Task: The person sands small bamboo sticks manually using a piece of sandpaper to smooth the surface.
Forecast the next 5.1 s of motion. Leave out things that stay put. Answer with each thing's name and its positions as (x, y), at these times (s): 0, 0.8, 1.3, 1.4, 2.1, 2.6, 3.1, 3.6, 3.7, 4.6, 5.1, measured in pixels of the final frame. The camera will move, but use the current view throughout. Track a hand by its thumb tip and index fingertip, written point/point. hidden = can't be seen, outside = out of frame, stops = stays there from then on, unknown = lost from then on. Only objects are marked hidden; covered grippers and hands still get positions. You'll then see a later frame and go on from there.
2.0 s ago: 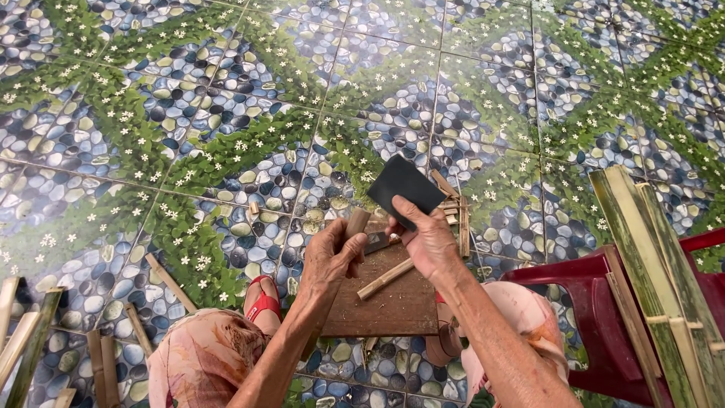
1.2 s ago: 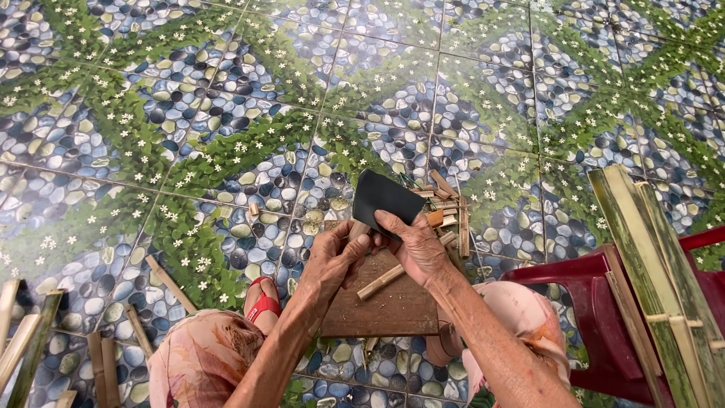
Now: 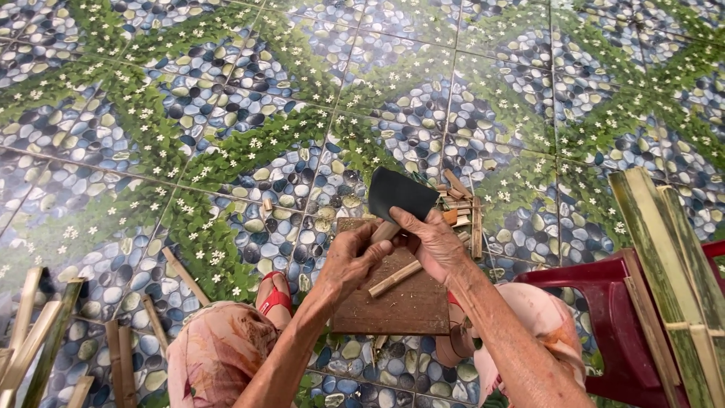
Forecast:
black sandpaper sheet: (401, 196) (404, 191) (360, 262) (353, 268) (365, 250) (377, 245) (372, 239) (398, 225) (421, 204) (441, 180) (436, 180)
short flat bamboo stick: (351, 266) (326, 286) (337, 244) (335, 242) (346, 226) (333, 227) (337, 220) (323, 216) (327, 209) (362, 239) (380, 234)
left hand: (393, 238)/(386, 249) (382, 237)/(378, 233) (309, 192)/(316, 187) (307, 193)/(313, 184) (301, 192)/(317, 180) (258, 188)/(274, 182) (286, 190)/(290, 171) (246, 191)/(268, 179) (241, 194)/(258, 184) (380, 238)/(371, 234) (385, 236)/(388, 244)
right hand: (395, 215)/(393, 205) (397, 202)/(399, 201) (368, 276)/(359, 264) (362, 284)/(354, 273) (365, 262)/(366, 252) (379, 261)/(375, 239) (366, 248)/(369, 234) (399, 234)/(401, 242) (412, 211)/(413, 216) (434, 190)/(434, 191) (430, 187)/(427, 189)

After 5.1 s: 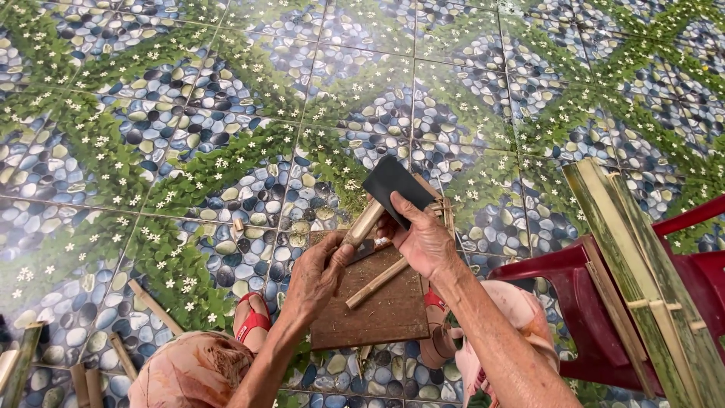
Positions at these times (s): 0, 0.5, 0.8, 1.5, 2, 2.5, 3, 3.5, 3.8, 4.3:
black sandpaper sheet: (397, 187) (389, 192) (386, 194) (383, 200) (381, 198) (384, 197) (412, 183) (381, 200) (391, 197) (377, 204)
short flat bamboo stick: (347, 245) (350, 245) (346, 250) (349, 253) (348, 256) (346, 254) (344, 256) (332, 293) (335, 282) (332, 285)
left hand: (351, 246)/(357, 254) (350, 245)/(360, 243) (351, 247)/(361, 249) (349, 250)/(366, 258) (352, 250)/(364, 267) (350, 250)/(356, 270) (348, 246)/(359, 264) (337, 238)/(347, 226) (352, 252)/(364, 243) (352, 250)/(361, 258)
right hand: (391, 194)/(388, 196) (389, 201)/(384, 200) (388, 203)/(384, 199) (379, 213)/(376, 215) (377, 207)/(373, 213) (380, 204)/(372, 216) (410, 191)/(403, 199) (381, 212)/(380, 215) (386, 205)/(387, 207) (373, 214)/(371, 218)

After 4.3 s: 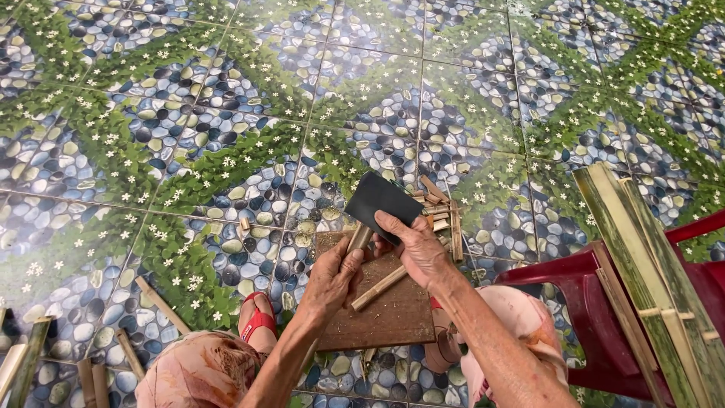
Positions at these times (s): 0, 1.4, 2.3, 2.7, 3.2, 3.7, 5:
black sandpaper sheet: (383, 205) (373, 212) (400, 193) (342, 289) (338, 274) (340, 267) (384, 212)
short flat bamboo stick: (336, 286) (332, 315) (335, 292) (320, 260) (316, 253) (324, 249) (323, 231)
left hand: (357, 251)/(366, 259) (359, 249)/(372, 261) (347, 236)/(360, 243) (310, 221)/(319, 209) (276, 214)/(275, 202) (286, 218)/(286, 213) (331, 263)/(336, 224)
right hand: (379, 215)/(377, 219) (362, 220)/(372, 229) (391, 200)/(391, 210) (342, 305)/(340, 293) (338, 284)/(342, 279) (344, 274)/(351, 267) (377, 221)/(377, 229)

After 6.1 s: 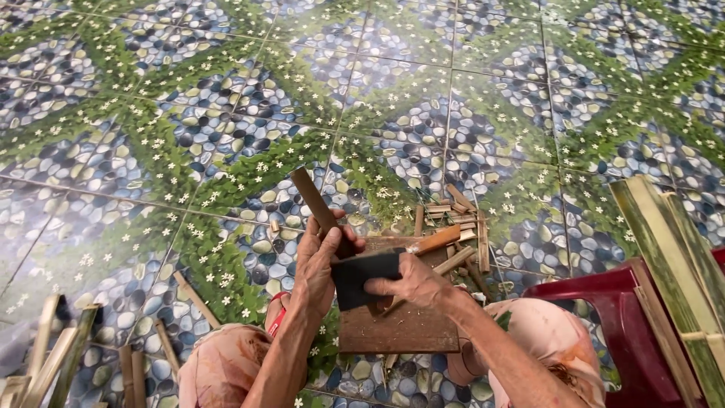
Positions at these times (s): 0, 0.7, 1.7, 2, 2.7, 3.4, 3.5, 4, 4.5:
black sandpaper sheet: (365, 278) (362, 296) (398, 226) (402, 223) stops
short flat bamboo stick: (338, 236) (337, 262) (356, 308) (357, 318) (358, 319) (359, 321) (359, 320) (357, 317) (363, 297)
left hand: (336, 227)/(340, 212) (284, 215)/(306, 209) (382, 252)/(389, 264) (381, 252)/(392, 258) (393, 258)/(401, 262) (388, 255)/(396, 260) (389, 258)/(397, 263) (393, 257)/(396, 265) (394, 254)/(396, 264)
right hand: (370, 287)/(366, 285) (361, 302)/(376, 312) (395, 235)/(397, 224) (395, 232)/(394, 231) (392, 227)/(395, 239) (394, 224)/(394, 235) (393, 226)/(396, 240) stops

